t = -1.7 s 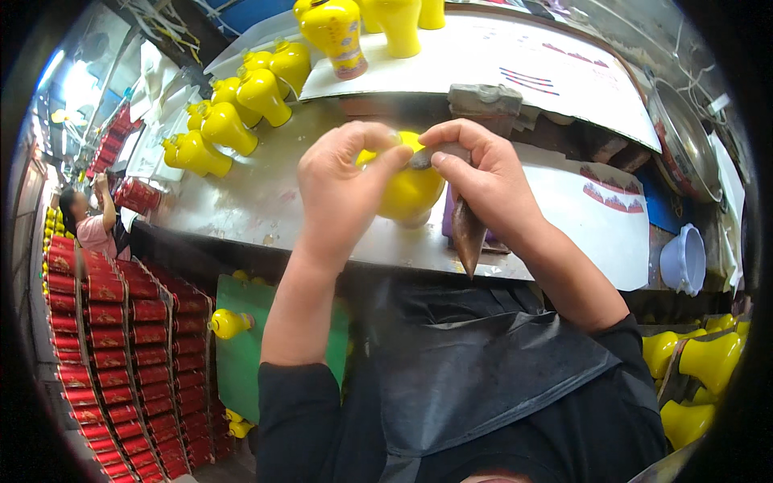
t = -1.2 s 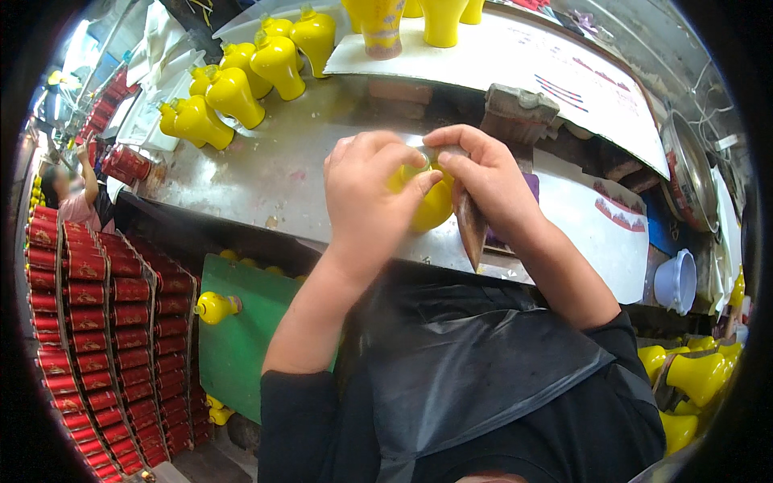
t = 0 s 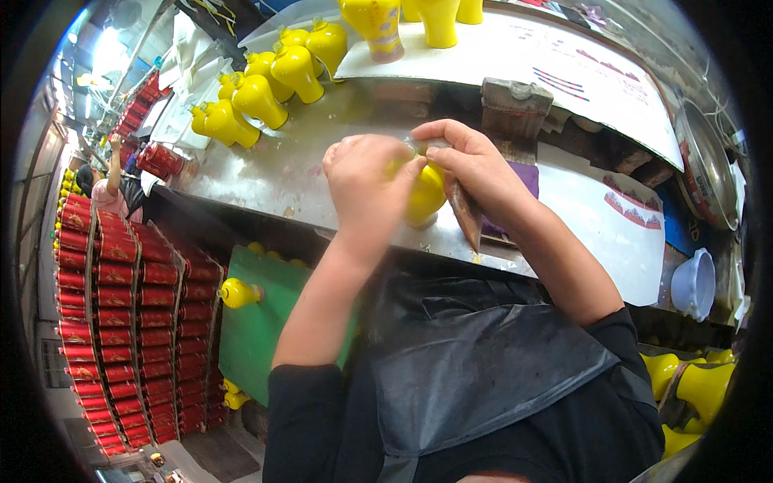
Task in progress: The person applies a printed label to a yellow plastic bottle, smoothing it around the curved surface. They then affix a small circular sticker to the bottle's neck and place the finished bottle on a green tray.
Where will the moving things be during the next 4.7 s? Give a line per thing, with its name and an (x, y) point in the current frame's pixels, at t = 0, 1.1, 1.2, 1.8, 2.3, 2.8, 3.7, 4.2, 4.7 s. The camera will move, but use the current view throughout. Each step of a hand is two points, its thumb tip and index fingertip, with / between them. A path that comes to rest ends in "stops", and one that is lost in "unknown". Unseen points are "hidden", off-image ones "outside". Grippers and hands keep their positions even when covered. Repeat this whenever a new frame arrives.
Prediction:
yellow vase-shaped bottle: (422, 191) (400, 183) (403, 183) (386, 179) (393, 174) (404, 179) (407, 174) (327, 224) (229, 334)
brown flat scraper: (465, 215) (447, 208) (449, 208) (433, 238) (434, 167) (433, 218) (461, 200) (481, 173) (530, 133)
left hand: (413, 163)/(402, 155) (389, 162)/(381, 153) (391, 162)/(383, 153) (385, 162)/(372, 137) (395, 173)/(365, 138) (399, 179)/(378, 144) (405, 170)/(386, 149) (304, 211)/(299, 216) (226, 331)/(225, 336)
right hand: (433, 156)/(415, 142) (417, 153)/(398, 134) (420, 151)/(403, 135) (424, 177)/(405, 154) (374, 132)/(368, 131) (424, 158)/(411, 141) (457, 163)/(444, 151) (466, 139)/(454, 130) (496, 100)/(490, 97)

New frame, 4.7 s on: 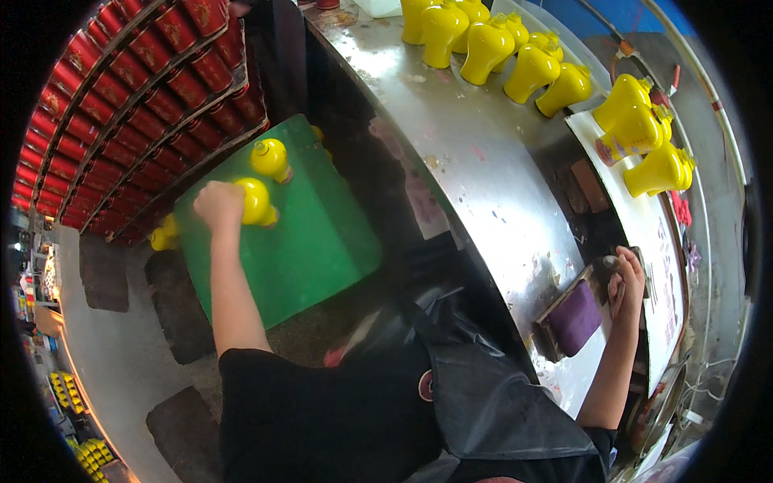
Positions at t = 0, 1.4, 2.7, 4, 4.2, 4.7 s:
yellow vase-shaped bottle: (251, 202) (239, 190) stops
brown flat scraper: (617, 296) hidden (604, 353) hidden hidden hidden
left hand: (234, 187)/(227, 189) (404, 249)/(403, 244) (436, 256)/(433, 248) (446, 236)/(452, 241) (427, 229)/(441, 232) (416, 235)/(430, 232)
right hand: (622, 256)/(618, 249) (595, 319)/(595, 318) (527, 332)/(530, 334) (449, 266)/(464, 245) (434, 244)/(453, 224) (420, 238)/(432, 227)

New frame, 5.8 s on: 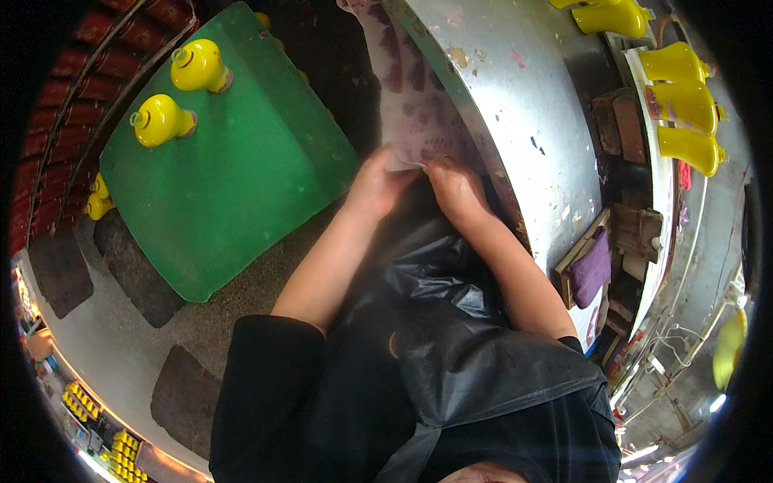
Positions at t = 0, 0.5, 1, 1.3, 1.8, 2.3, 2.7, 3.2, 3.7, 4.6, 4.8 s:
right hand: (424, 165)/(420, 152) (423, 165)/(431, 173) (427, 190)/(422, 180) (446, 173)/(440, 150) (441, 182)/(431, 162) (441, 171)/(439, 163) (439, 171)/(416, 141) (429, 161)/(424, 151) (432, 156)/(427, 134) (436, 170)/(428, 157) (454, 184)/(436, 158)

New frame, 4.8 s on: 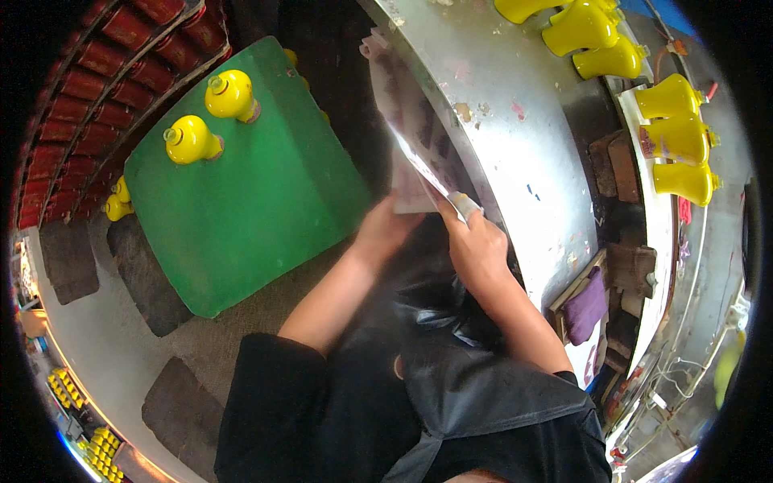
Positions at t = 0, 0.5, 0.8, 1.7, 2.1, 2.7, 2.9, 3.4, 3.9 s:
bunch of printed decal sheets: (423, 142) (575, 110) (569, 147) (520, 153) stops
stack of printed decal sheets with tissue liners: (408, 181) (428, 155) (432, 146) (422, 152) (412, 139) (420, 139) (423, 136) (415, 118) (419, 126)
left hand: (391, 190)/(411, 188) (426, 194)/(432, 178) (445, 201)/(446, 182) (458, 188)/(456, 177) (436, 166)/(433, 153) (408, 170)/(404, 158) (412, 173)/(420, 170) (423, 166)/(430, 157) (415, 162)/(427, 158)
right hand: (457, 227)/(441, 203) (703, 272)/(727, 269) (608, 304)/(620, 287) (500, 322)/(490, 309) (433, 221)/(429, 209) (430, 216)/(432, 209) (428, 191)/(430, 174) (446, 172)/(447, 176) (445, 176)/(450, 177)

